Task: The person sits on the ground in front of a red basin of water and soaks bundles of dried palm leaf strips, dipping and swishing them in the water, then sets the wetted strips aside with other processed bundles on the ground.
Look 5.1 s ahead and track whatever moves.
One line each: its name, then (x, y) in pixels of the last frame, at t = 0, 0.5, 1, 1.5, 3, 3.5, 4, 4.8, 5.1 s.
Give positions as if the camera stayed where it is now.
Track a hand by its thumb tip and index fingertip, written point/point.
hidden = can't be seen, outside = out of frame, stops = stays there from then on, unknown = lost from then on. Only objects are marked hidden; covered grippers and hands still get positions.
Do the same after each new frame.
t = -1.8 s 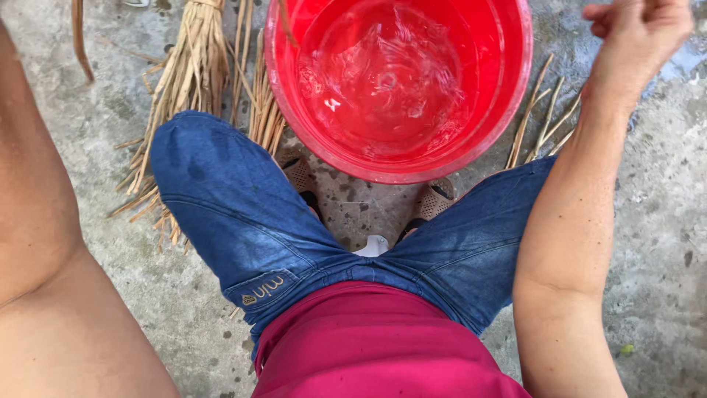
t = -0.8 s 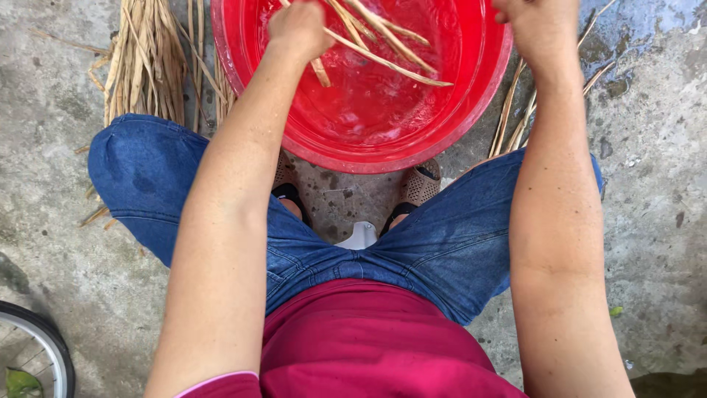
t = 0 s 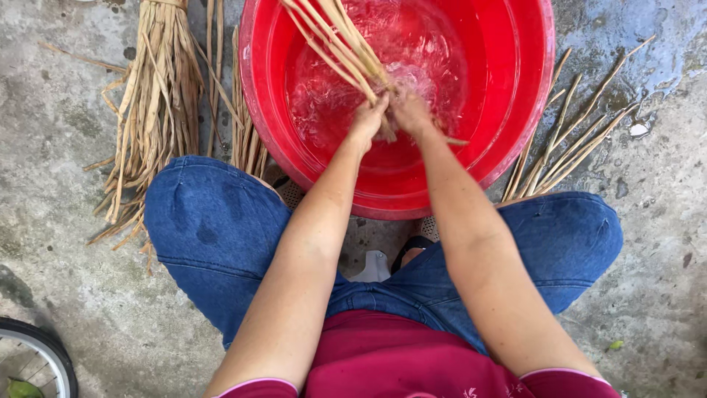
bunch of dried palm leaf strips: (348, 50) (353, 59) (352, 71) (381, 79) (346, 87) (361, 88) (345, 85) (339, 105) (346, 101)
left hand: (397, 78)/(398, 87) (322, 48)/(324, 44) (397, 126)/(399, 127) (401, 90)/(399, 100) (365, 116)/(328, 106) (376, 141)/(366, 129) (379, 129)/(371, 108) (306, 150)/(311, 161) (332, 124)/(330, 136)
right hand: (376, 90)/(388, 75) (381, 119)/(399, 125) (359, 102)/(361, 110) (393, 72)/(368, 94) (408, 98)/(414, 100) (345, 110)/(358, 114) (364, 113)/(358, 117) (491, 67)/(475, 77) (390, 68)/(352, 82)

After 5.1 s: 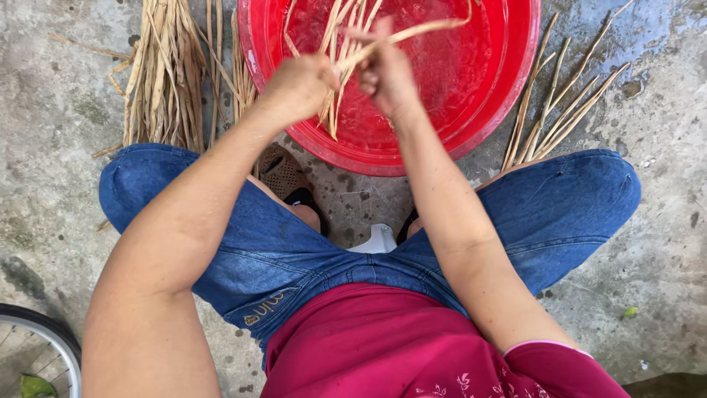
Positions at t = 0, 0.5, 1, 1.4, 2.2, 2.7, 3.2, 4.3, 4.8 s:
bunch of dried palm leaf strips: (348, 53) (321, 55) (328, 54) (336, 31) (313, 35) (316, 26) (338, 36) (303, 31) (333, 43)
left hand: (335, 76)/(334, 91) outside/(243, 10) (289, 16)/(300, 23) (328, 43)/(327, 51) outside (315, 32)/(322, 27) (334, 70)/(326, 79) (312, 36)/(316, 39) (335, 71)/(330, 84)
right hand: (390, 16)/(354, 35) (458, 39)/(422, 52) (382, 86)/(380, 96) (347, 21)/(331, 29) (336, 50)/(338, 64) (373, 63)/(371, 67) (347, 42)/(337, 52) (386, 84)/(383, 90) (348, 33)/(341, 51)

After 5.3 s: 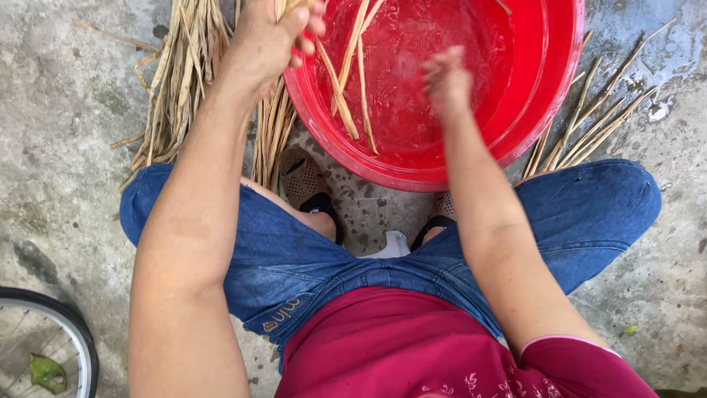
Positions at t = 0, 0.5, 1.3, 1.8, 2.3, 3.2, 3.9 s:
bunch of dried palm leaf strips: (298, 17) (326, 29) (352, 42) (272, 20) (329, 29) (372, 66) (318, 26)
left hand: (304, 3)/(319, 8) (346, 49)/(349, 53) (350, 73)/(347, 81) (293, 1)/(287, 8) (345, 40)/(345, 37) (369, 99)/(364, 103) (338, 26)/(334, 26)
right hand: (445, 33)/(435, 51) (419, 96)/(416, 105) (457, 23)/(447, 33) (373, 57)/(369, 72) (384, 117)/(399, 118) (392, 48)/(384, 50) (364, 94)/(359, 97)

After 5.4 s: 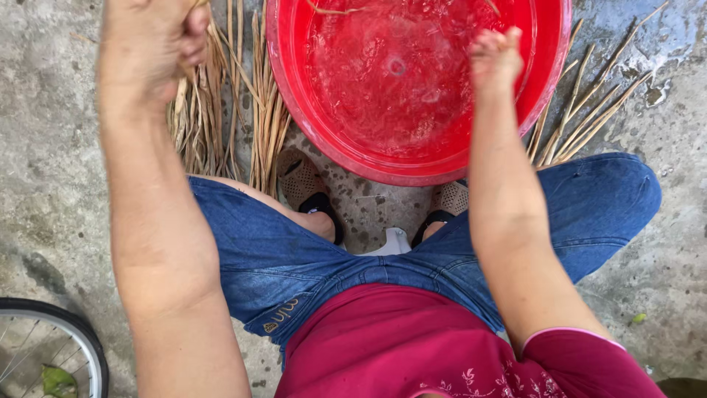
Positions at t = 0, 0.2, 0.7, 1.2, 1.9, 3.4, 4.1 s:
bunch of dried palm leaf strips: (193, 28) (327, 18) (443, 59) (369, 57) outside (579, 105) (579, 105)
bunch of dried palm leaf strips: (266, 119) (266, 119) (266, 119) (266, 119) (266, 119) (266, 119) (231, 120)
left hand: outside/(205, 6) (338, 39)/(334, 42) (370, 99)/(360, 86) (383, 84)/(370, 98) outside (241, 105)/(233, 95) (285, 129)/(267, 120)
right hand: (530, 11)/(499, 24) (392, 22)/(360, 30) (429, 70)/(426, 73) (346, 129)/(346, 134) (692, 149)/(673, 168) outside (491, 61)/(487, 38)

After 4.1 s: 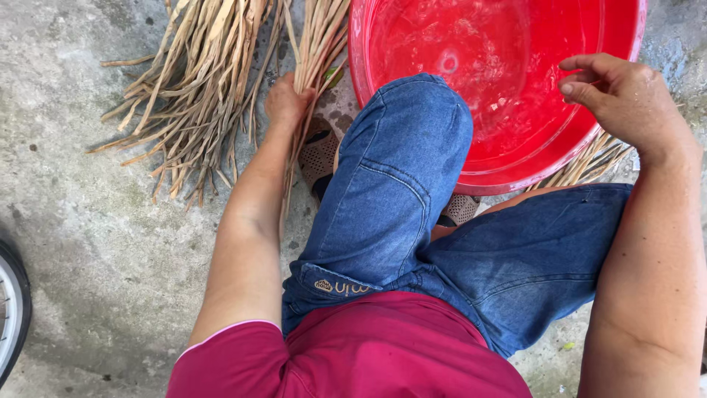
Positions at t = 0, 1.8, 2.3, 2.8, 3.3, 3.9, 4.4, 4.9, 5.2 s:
bunch of dried palm leaf strips: (309, 66) hidden (509, 33) (484, 7) (527, 22) (553, 46) (557, 100) (551, 77) (529, 75)
right hand: (569, 88)/(571, 65) (537, 66)/(546, 51) (440, 66)/(443, 61) (441, 89)/(440, 90) (404, 119)/(403, 120) (482, 52)/(465, 56) (577, 18)/(562, 20) unknown

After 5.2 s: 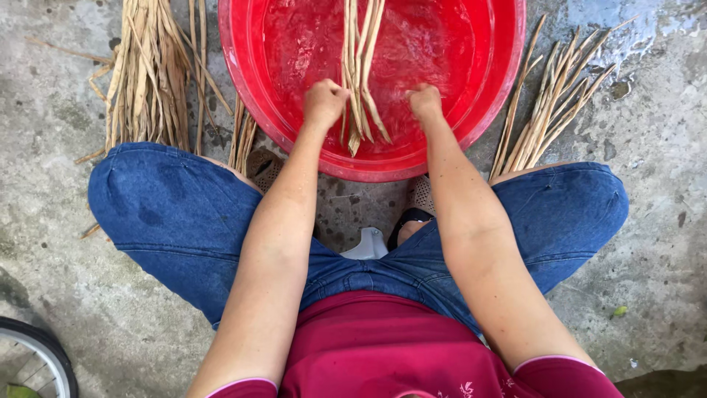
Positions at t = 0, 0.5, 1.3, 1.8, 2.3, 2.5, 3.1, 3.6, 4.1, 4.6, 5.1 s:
bunch of dried palm leaf strips: (358, 66) (361, 74) (364, 75) (363, 57) (360, 61) (360, 84) (355, 71) (352, 68) (347, 80) (345, 71) (344, 60)
left hand: (359, 85)/(347, 89) (356, 89)/(346, 90) (315, 133)/(314, 153) (329, 110)/(335, 120) (211, 68)/(230, 82) (185, 28)/(204, 18) (333, 90)/(337, 85) (344, 109)/(348, 122) (202, 40)/(222, 46) (307, 86)/(318, 81) (329, 89)/(332, 103)
right hand: (395, 80)/(398, 79) (380, 91)/(394, 90) (448, 13)/(439, 17) (346, 49)/(338, 73) unknown

